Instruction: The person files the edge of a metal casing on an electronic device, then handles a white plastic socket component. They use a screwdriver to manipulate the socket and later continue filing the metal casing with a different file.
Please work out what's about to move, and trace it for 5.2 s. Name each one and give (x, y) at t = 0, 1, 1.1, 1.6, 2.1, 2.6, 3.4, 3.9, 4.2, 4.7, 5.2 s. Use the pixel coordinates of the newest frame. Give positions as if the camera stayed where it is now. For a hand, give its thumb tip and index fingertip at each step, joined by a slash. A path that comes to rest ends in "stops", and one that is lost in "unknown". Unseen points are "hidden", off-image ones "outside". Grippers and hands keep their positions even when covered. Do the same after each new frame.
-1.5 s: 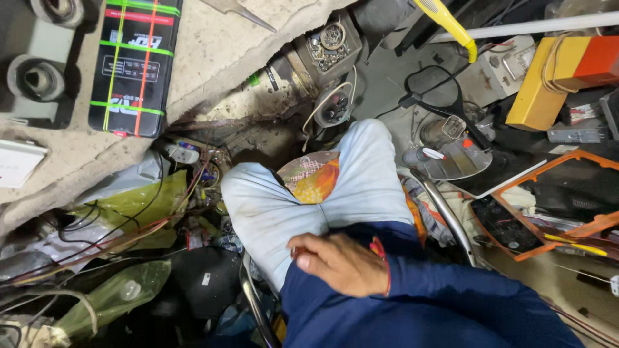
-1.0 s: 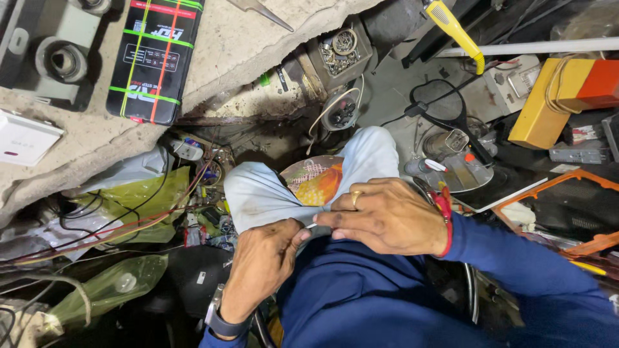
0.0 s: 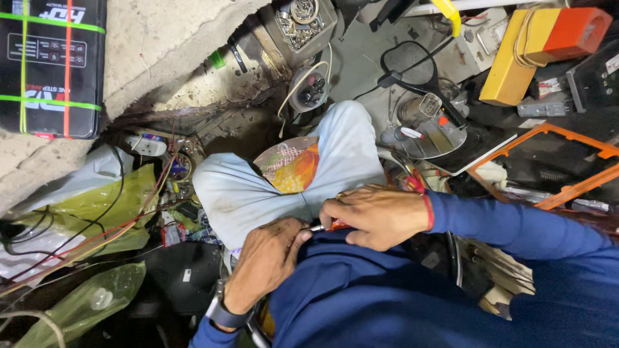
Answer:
red-handled screwdriver: (331, 226) (324, 230) (308, 223) (316, 202) (356, 182) (395, 177) (374, 32) (367, 50) (364, 60) (358, 74) (380, 96)
black box with rubber bands: (50, 63) (50, 63) (50, 63) (71, 58) (154, 163) (334, 195) hidden hidden hidden hidden hidden
left hand: (307, 234)/(297, 236) (267, 263)/(266, 254) (263, 257)/(259, 245) (113, 110)/outside (184, 207)/(97, 186) (303, 213)/(313, 147) (262, 215)/(246, 189) (252, 262)/(234, 248) (255, 263)/(237, 248) (159, 233)/(136, 230) outside
right hand: (344, 241)/(327, 221) (348, 222)/(328, 210) (340, 228)/(321, 217) (327, 214)/(313, 201) (327, 194)/(335, 193) (377, 191)/(366, 186) (366, 35)/(371, 40) unknown

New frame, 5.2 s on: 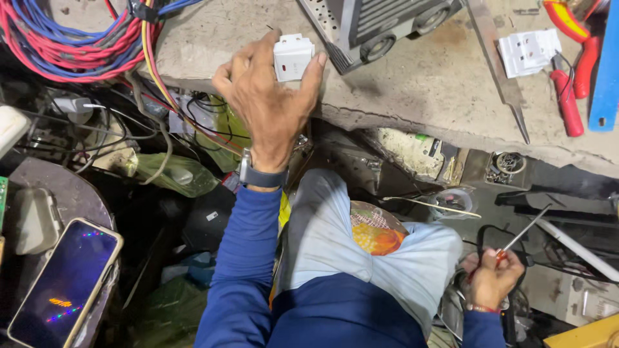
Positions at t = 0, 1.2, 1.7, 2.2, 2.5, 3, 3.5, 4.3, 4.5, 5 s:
red-handled screwdriver: (503, 251) (451, 167) (477, 134) (486, 134) (454, 130) (543, 161) (552, 131) (550, 37) (548, 5) outside
white switch module: (293, 58) (333, 80) (336, 74) (340, 75) (339, 77) (334, 79) (251, 9) outside outside (195, 10)
left hand: (323, 66)/(272, 30) (351, 93)/(300, 48) (350, 92)/(305, 46) (348, 88)/(305, 44) (351, 99)/(303, 39) (343, 100)/(305, 46) (270, 35)/outside outside outside outside/(204, 3)
right hand: (479, 253)/(493, 254) (478, 205)/(438, 148) (529, 194)/(454, 127) (527, 176)/(459, 119) (487, 175)/(455, 125) (532, 175)/(527, 128) (538, 147)/(565, 110) (551, 60)/(569, 29) (552, 44)/(552, 15) (510, 13)/(517, 5)

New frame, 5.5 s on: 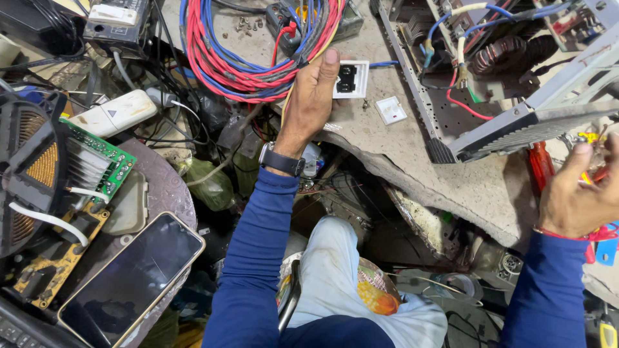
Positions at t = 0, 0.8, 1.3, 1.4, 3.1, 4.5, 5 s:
white switch module: (350, 79) (336, 78) (336, 74) (337, 73) (349, 168) (480, 210) (538, 212)
left hand: (332, 51)/(353, 62) (307, 47)/(343, 71) (309, 43)/(343, 71) (312, 42)/(343, 71) (347, 167)/(355, 145) (473, 201)/(491, 170) (502, 213)/(508, 189)
right hand: (568, 172)/(582, 155) (375, 116)/(374, 114) (377, 120)/(381, 116) (377, 119)/(384, 115) (552, 184)/(567, 169) (533, 221)/(505, 190) (559, 228)/(532, 210)

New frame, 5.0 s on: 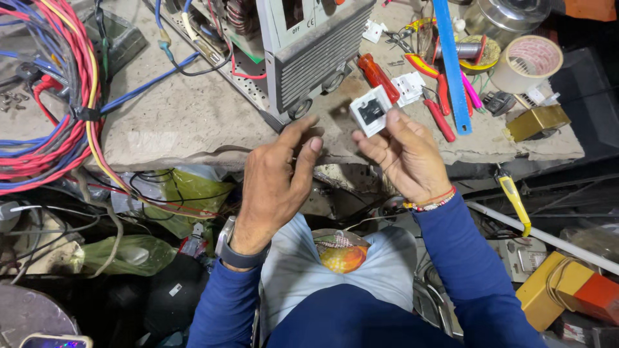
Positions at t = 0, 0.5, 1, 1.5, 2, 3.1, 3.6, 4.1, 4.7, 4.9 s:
white switch module: (371, 110) (374, 111) (365, 123) (370, 120) (364, 118) (302, 25) (273, 9) (280, 8) stops
left hand: (316, 140)/(312, 114) (335, 145)/(329, 122) (350, 146)/(349, 141) (354, 143)/(357, 134) (346, 121)/(361, 102) (245, 92)/(234, 67) (235, 67)/(208, 34) (225, 75)/(213, 65) (225, 81)/(215, 64) (216, 82)/(209, 68)
right hand: (392, 114)/(369, 111) (398, 122)/(378, 98) (387, 139)/(372, 112) (389, 140)/(374, 120) (360, 143)/(386, 141) (309, 87)/(346, 34) (275, 44)/outside (277, 45)/outside (283, 47)/outside (290, 48)/outside

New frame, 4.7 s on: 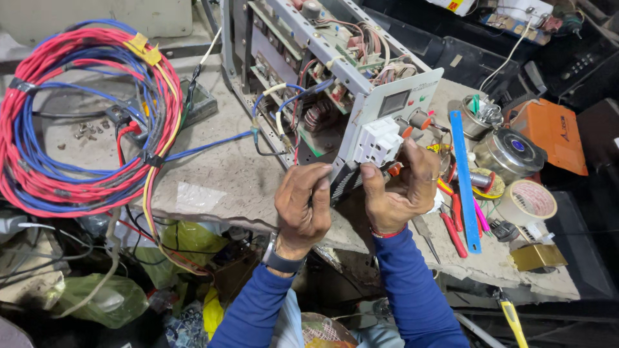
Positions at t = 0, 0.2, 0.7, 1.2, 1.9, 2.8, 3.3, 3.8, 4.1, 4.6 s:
left hand: (322, 177)/(324, 166) (315, 176)/(318, 167) (315, 178)/(318, 167) (316, 178)/(319, 168) (316, 176)/(322, 166) (316, 176)/(321, 166) (329, 181)/(334, 170) stops
right hand: (367, 164)/(410, 142) (373, 166)/(409, 142) (368, 161)/(406, 138) (371, 162)/(407, 141) (373, 162)/(409, 141) (375, 167)/(411, 148) (366, 163)/(403, 143) (383, 167)/(416, 145) stops

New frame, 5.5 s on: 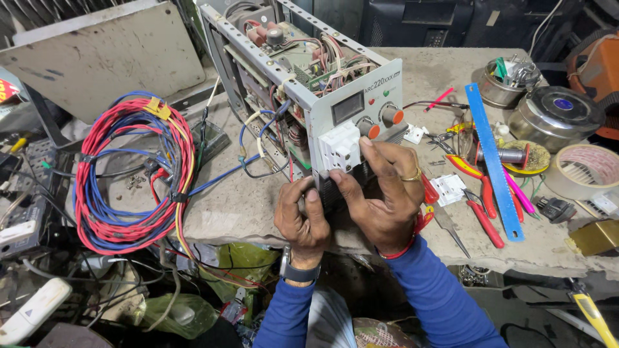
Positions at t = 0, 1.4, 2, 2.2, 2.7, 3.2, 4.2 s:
white switch module: (340, 148) (341, 130) (336, 135) (340, 135) (336, 139) (338, 143) (341, 146)
left hand: (310, 190)/(306, 178) (346, 139)/(314, 107) (344, 144)/(312, 113) (348, 144)/(315, 113) (348, 147)/(312, 111) (353, 151)/(313, 112) (360, 153)/(319, 112)
right hand: (337, 173)/(366, 138) (393, 171)/(422, 153) (386, 174)/(406, 160) (381, 179)/(399, 166) (380, 177)/(396, 163) (371, 186)/(385, 173) (368, 183)/(383, 172)

